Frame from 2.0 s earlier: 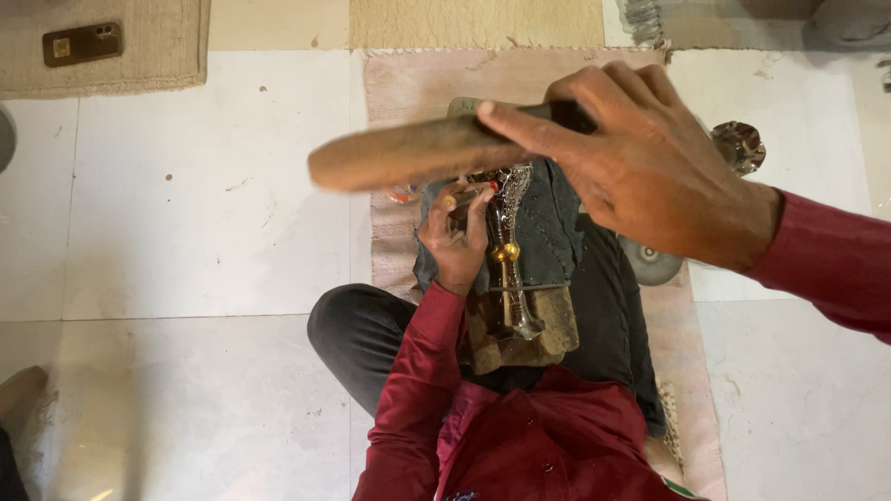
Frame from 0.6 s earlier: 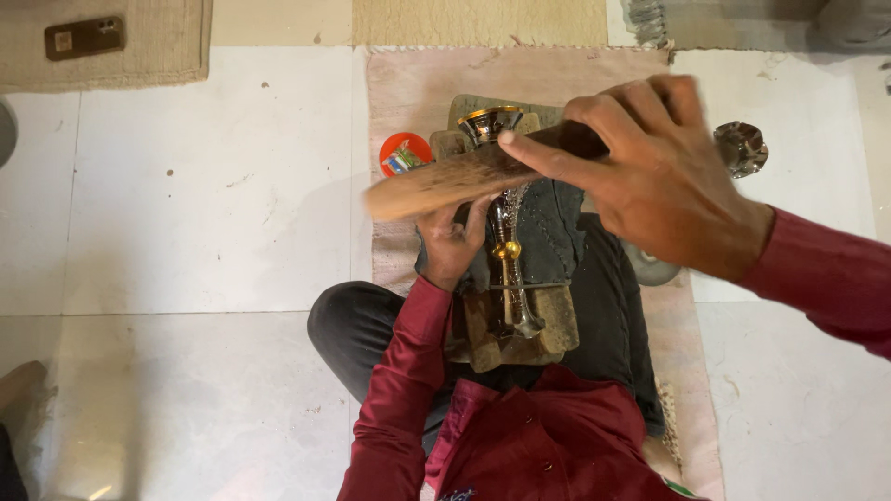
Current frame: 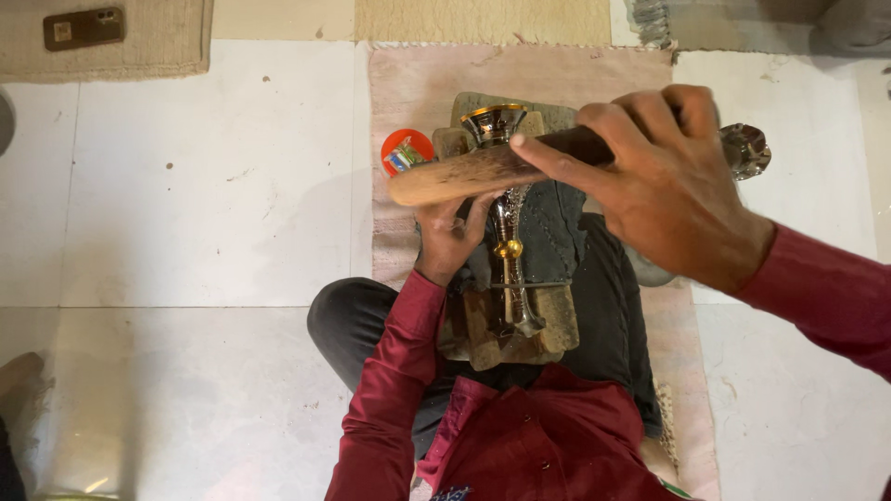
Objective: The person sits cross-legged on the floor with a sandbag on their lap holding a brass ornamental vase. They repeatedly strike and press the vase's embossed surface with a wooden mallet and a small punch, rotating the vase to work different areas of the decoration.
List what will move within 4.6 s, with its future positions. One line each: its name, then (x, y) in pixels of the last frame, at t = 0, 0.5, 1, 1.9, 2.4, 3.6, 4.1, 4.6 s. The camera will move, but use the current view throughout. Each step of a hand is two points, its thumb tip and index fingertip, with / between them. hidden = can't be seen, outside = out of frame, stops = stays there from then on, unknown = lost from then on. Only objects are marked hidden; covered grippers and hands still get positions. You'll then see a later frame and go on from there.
flat wooden mallet stick: (529, 159) (518, 158) (516, 163) (579, 153) (585, 173) (585, 176) (625, 186) (603, 180)
small metal punch: hidden hidden hidden (490, 169) (512, 179) hidden (523, 189) (517, 183)
left hand: (489, 192)/(493, 178) (491, 194)/(496, 180) (490, 194)/(495, 178) (492, 183)/(488, 156) (507, 192)/(514, 162) (503, 193)/(524, 184) (491, 199)/(520, 176) (495, 189)/(521, 164)
right hand: (591, 175)/(527, 152) (587, 165)/(526, 137) (588, 177)/(537, 137) (621, 199)/(599, 139) (626, 211)/(607, 160) (624, 203)/(614, 163) (640, 216)/(647, 169) (644, 229)/(638, 174)

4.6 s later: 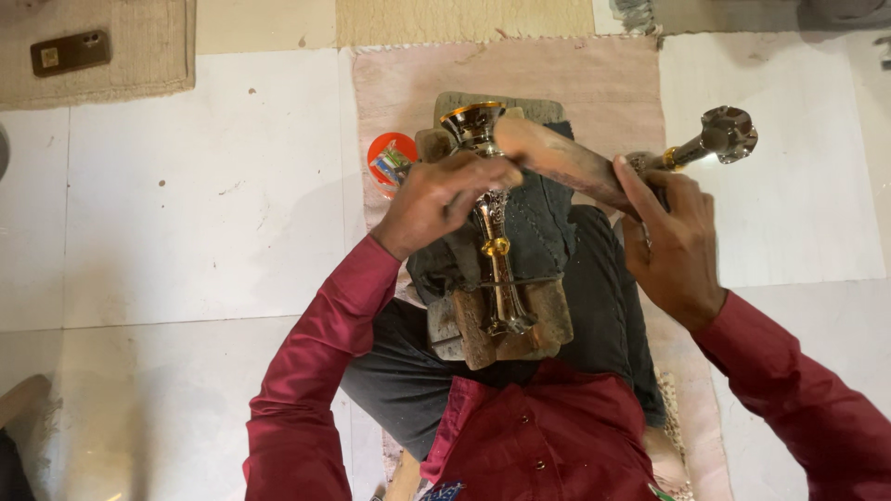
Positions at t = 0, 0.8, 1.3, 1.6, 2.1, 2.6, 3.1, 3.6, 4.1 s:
flat wooden mallet stick: (592, 171) (579, 172) (587, 169) (596, 171) (593, 172) (607, 169) (612, 165) (582, 158) (566, 141)
small metal punch: (505, 180) (507, 170) (515, 171) (516, 172) (517, 173) (518, 175) (529, 175) (493, 159) hidden
left hand: (485, 187)/(508, 160) (493, 183)/(505, 157) (497, 182)/(524, 152) (492, 187)/(517, 165) (491, 189)/(516, 172) (495, 184)/(530, 164) (497, 183)/(530, 169) (490, 178)/(495, 149) (490, 179)/(497, 162)
right hand: (636, 218)/(625, 164) (626, 215)/(606, 163) (634, 217)/(615, 163) (638, 204)/(651, 156) (642, 213)/(641, 158) (645, 209)/(655, 159) (642, 224)/(646, 169) (632, 203)/(610, 156) (622, 170)/(599, 123)

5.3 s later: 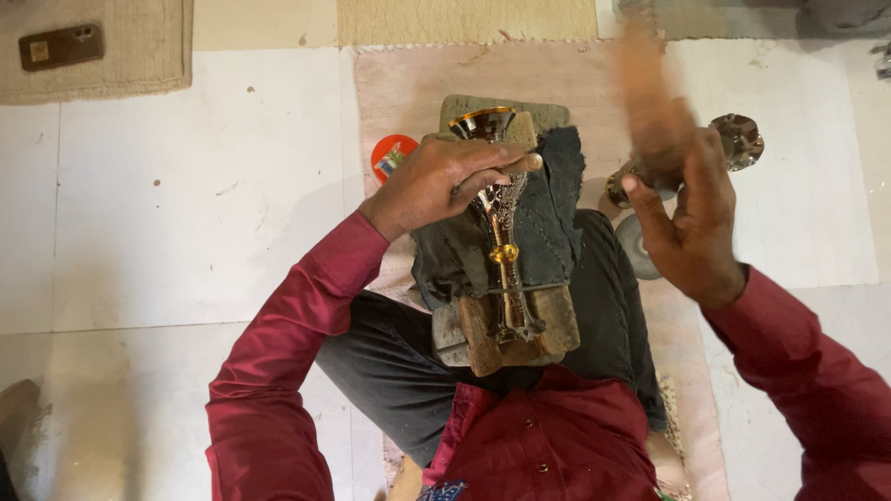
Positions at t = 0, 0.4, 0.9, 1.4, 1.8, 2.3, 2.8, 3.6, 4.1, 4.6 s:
flat wooden mallet stick: (654, 117) (590, 149) (656, 151) (668, 172) (580, 169) (648, 80) (642, 88) (584, 134) (597, 138) (657, 133)
small metal punch: (517, 167) (517, 171) (527, 175) (530, 175) (489, 148) (493, 149) (504, 149) (509, 157) (511, 162) (521, 168)
left hand: (502, 183)/(521, 150) (494, 180)/(531, 152) (502, 189)/(526, 160) (494, 185)/(533, 161) (488, 169)/(494, 124) (490, 171)/(502, 128) (485, 168)/(503, 129) (499, 174)/(509, 159) (490, 178)/(512, 151) (495, 176)/(528, 144)
right hand: (637, 175)/(649, 116) (635, 187)/(645, 131) (639, 198)/(659, 148) (647, 206)/(687, 157) (617, 223)/(605, 167) (651, 152)/(670, 72) (646, 162)/(648, 93) (640, 160)/(629, 105) (646, 165)/(648, 110) (659, 182)/(676, 129)

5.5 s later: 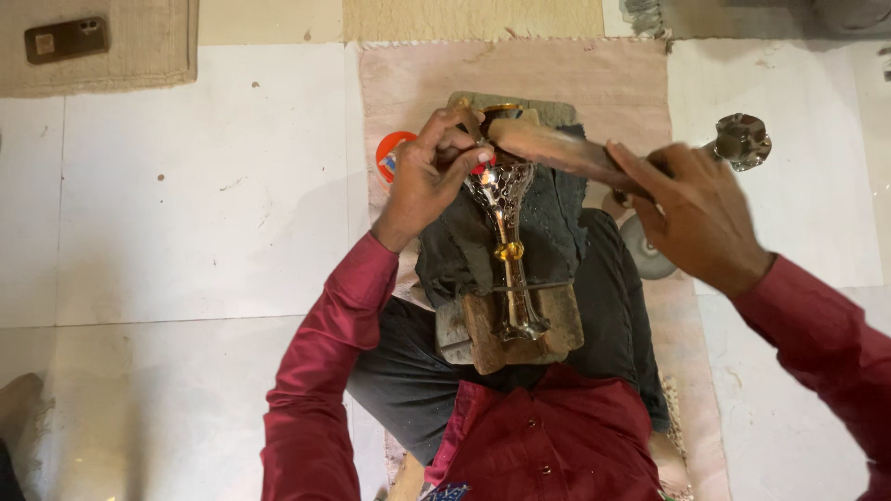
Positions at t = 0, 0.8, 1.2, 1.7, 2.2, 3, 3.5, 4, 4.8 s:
flat wooden mallet stick: (590, 159) (557, 62) (570, 38) (560, 75) (595, 134) (635, 115) (643, 117) (603, 141) (644, 55)
small metal punch: (472, 127) (478, 124) (480, 120) (484, 127) (481, 122) (526, 125) (525, 132) (497, 118) (506, 123)
left hand: (485, 153)/(472, 110) (484, 152)/(476, 102) (484, 151)/(478, 98) (486, 151)/(486, 96) (484, 146)/(488, 114) (501, 147)/(531, 100) (494, 146)/(533, 112) (496, 151)/(498, 106) (501, 155)/(503, 109)
right hand: (631, 200)/(614, 146) (642, 77)/(580, 28) (622, 89)/(592, 3) (635, 96)/(596, 31) (641, 171)/(618, 116) (674, 161)/(690, 92) (674, 169)/(688, 106) (654, 191)/(628, 132) (652, 113)/(645, 33)

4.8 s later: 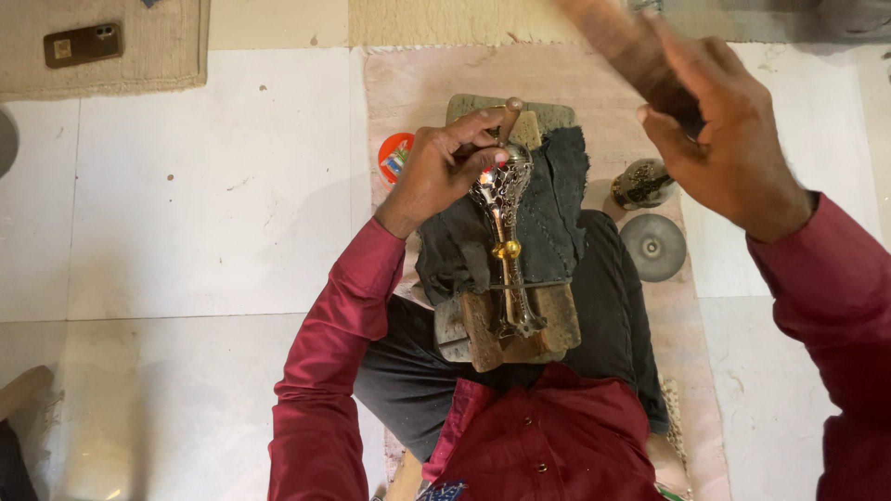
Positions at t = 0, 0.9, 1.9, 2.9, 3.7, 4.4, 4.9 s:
flat wooden mallet stick: (640, 58) (573, 125) (560, 69) (588, 109) (548, 61) (581, 88) (514, 70)
small metal punch: (507, 125) (491, 142) (491, 136) (474, 123) (476, 130) (459, 132) (463, 151)
left hand: (502, 157)/(504, 112) (497, 166)/(487, 123) (497, 165)/(487, 122) (492, 150)/(468, 104) (494, 151)/(467, 114) (483, 146)/(447, 117) (485, 153)/(450, 128)
right hand: (650, 115)/(641, 36) (638, 167)/(598, 114) (645, 115)/(604, 59) (651, 115)/(588, 86) (638, 62)/(567, 26) (632, 80)/(567, 60) (594, 56)/(508, 20)

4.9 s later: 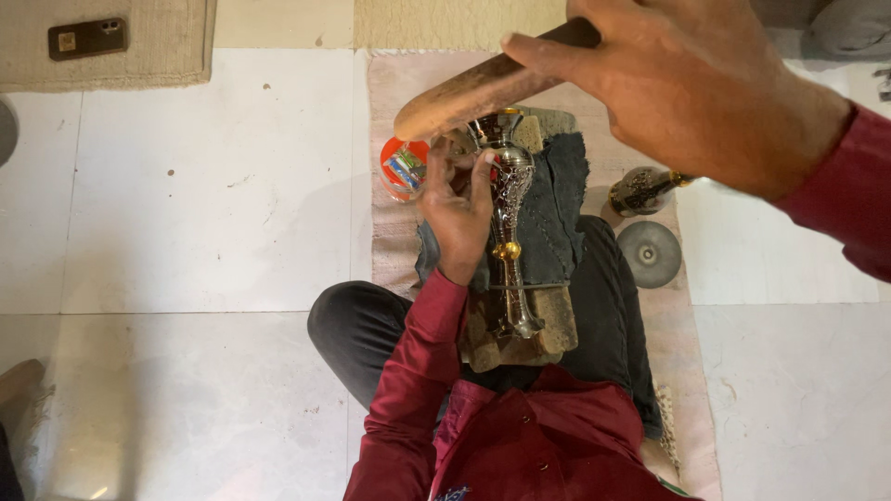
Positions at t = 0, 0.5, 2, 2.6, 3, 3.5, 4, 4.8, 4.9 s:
flat wooden mallet stick: (518, 75) (529, 78) (593, 136) (573, 132) (578, 112) (570, 139) (491, 105) (499, 111) (534, 112)
small metal punch: (464, 154) (459, 163) (494, 182) (493, 172) (493, 169) (457, 205) (463, 197) (464, 181) (470, 182)
left hand: (486, 157)/(452, 131) (486, 159)/(444, 132) (495, 198)/(494, 176) (497, 196)/(491, 184) (500, 195)/(488, 158) (487, 196)/(469, 187) (485, 200)/(468, 185) (491, 194)/(465, 171) (493, 193)/(467, 168)
right hand: (596, 63)/(514, 26) (588, 72)/(514, 57) (660, 165)/(617, 121) (652, 164)/(612, 106) (654, 156)/(608, 102) (634, 160)/(578, 127) (586, 126)/(511, 86) (575, 115)/(496, 87) (590, 107)/(514, 92)

